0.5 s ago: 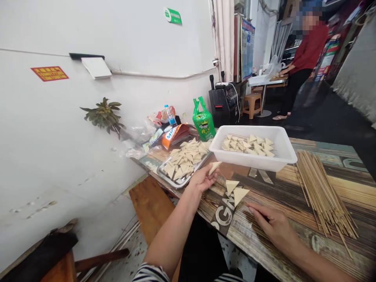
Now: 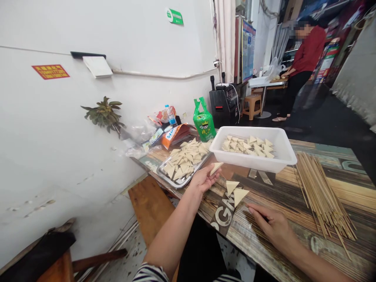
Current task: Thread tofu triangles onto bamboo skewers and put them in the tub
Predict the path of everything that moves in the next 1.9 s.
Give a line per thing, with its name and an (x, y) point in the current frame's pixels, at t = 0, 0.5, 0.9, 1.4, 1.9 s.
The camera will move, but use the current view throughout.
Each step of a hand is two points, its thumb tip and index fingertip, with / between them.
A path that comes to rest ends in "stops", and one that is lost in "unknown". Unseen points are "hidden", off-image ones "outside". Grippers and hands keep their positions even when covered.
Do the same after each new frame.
tofu triangle: (216, 167) (218, 168) (222, 171) (222, 171) (225, 172)
left hand: (214, 165)/(216, 165) (216, 166)/(218, 166) (221, 168)/(222, 168) (219, 166)/(221, 168) (223, 169)/(226, 170)

